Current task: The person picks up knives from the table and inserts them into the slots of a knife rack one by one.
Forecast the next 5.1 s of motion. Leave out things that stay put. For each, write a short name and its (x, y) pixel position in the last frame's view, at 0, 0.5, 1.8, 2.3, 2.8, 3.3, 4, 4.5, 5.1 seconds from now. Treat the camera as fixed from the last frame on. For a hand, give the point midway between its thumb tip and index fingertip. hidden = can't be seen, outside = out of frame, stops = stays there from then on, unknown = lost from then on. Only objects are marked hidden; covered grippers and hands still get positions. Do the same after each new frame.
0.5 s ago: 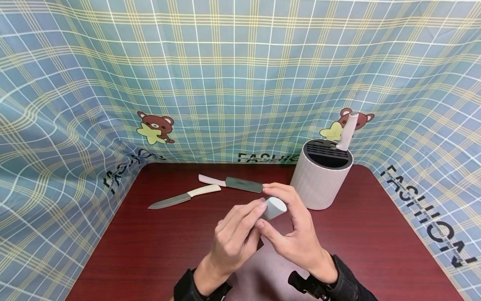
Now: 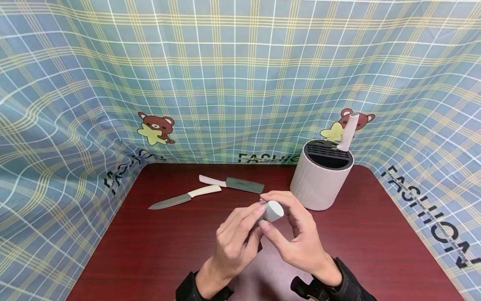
knife with pale blue handle: (267, 217) (264, 218) (274, 207) (298, 172) (316, 146) (327, 133) (336, 122) (340, 121) (342, 120)
left hand: (267, 216) (266, 216) (266, 214) (259, 217) (254, 217) (253, 218) (251, 218) stops
right hand: (263, 212) (264, 215) (281, 198) (310, 161) (333, 128) (343, 111) (356, 95) (361, 92) (364, 89)

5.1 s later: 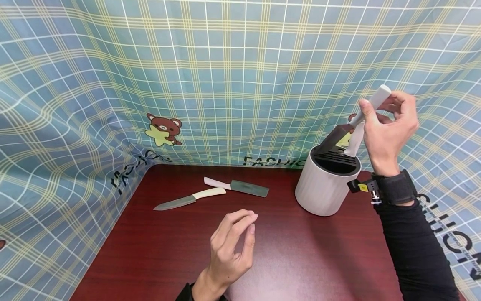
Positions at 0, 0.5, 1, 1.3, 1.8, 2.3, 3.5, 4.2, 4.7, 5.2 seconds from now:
knife with pale blue handle: (351, 125) (355, 123) (357, 122) (359, 122) (362, 123) (356, 126) (335, 140) (333, 143) (332, 143) (328, 145)
right hand: (374, 95) (379, 93) (383, 92) (385, 92) (388, 90) (377, 94) (347, 116) (340, 128) (336, 133) (330, 133)

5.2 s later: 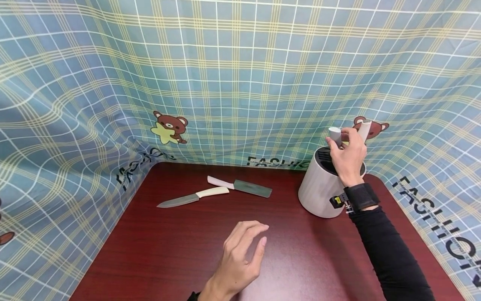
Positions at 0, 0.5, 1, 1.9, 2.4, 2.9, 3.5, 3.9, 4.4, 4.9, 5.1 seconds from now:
left hand: (266, 234) (273, 240) (273, 243) (267, 240) (265, 237) (264, 231) (257, 223) (250, 214) (237, 202) (226, 195) (223, 195)
right hand: (336, 134) (333, 134) (335, 135) (329, 137) (333, 138) (324, 151) (307, 168) (296, 179) (290, 185) (288, 187) (287, 189)

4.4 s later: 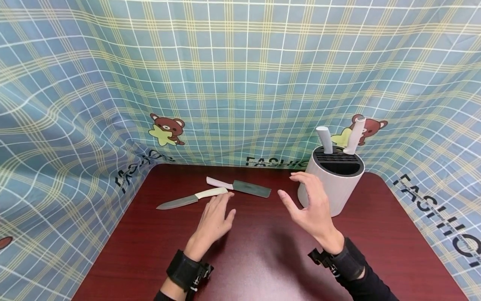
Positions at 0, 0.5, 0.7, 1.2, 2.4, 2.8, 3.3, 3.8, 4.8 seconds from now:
left hand: (234, 203) (224, 196) (222, 196) (214, 190) (210, 194) stops
right hand: (286, 185) (284, 188) (283, 190) (284, 190) (287, 190) (286, 192) (286, 195) (288, 194) (288, 192)

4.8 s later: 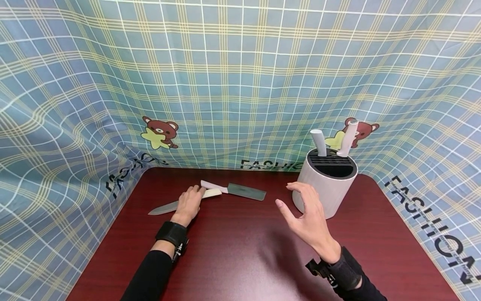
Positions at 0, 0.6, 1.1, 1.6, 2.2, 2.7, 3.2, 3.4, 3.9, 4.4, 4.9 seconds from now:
pointed knife with cream handle: (186, 201) (185, 202) (184, 199) (187, 194) (188, 194) (191, 193) (194, 193) (196, 193) (203, 192) (208, 191) (211, 192)
left hand: (201, 197) (199, 196) (198, 193) (199, 187) (199, 185) (201, 183) (204, 182) (206, 182) (211, 181) (217, 181) (219, 183)

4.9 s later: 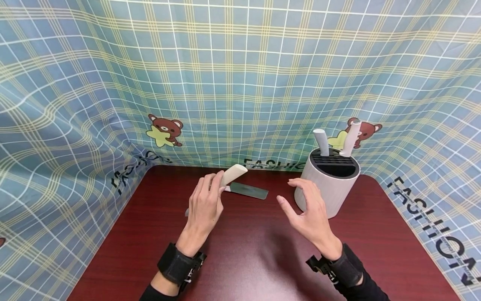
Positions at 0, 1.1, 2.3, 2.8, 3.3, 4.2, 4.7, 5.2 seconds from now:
pointed knife with cream handle: (215, 189) (224, 192) (242, 201) (251, 209) (253, 210) (254, 213) (255, 215) (258, 216)
left hand: (223, 180) (232, 185) (251, 196) (259, 204) (262, 206) (260, 209) stops
right hand: (285, 192) (282, 190) (274, 194) (271, 198) (272, 200) (267, 209) (266, 214) (266, 217)

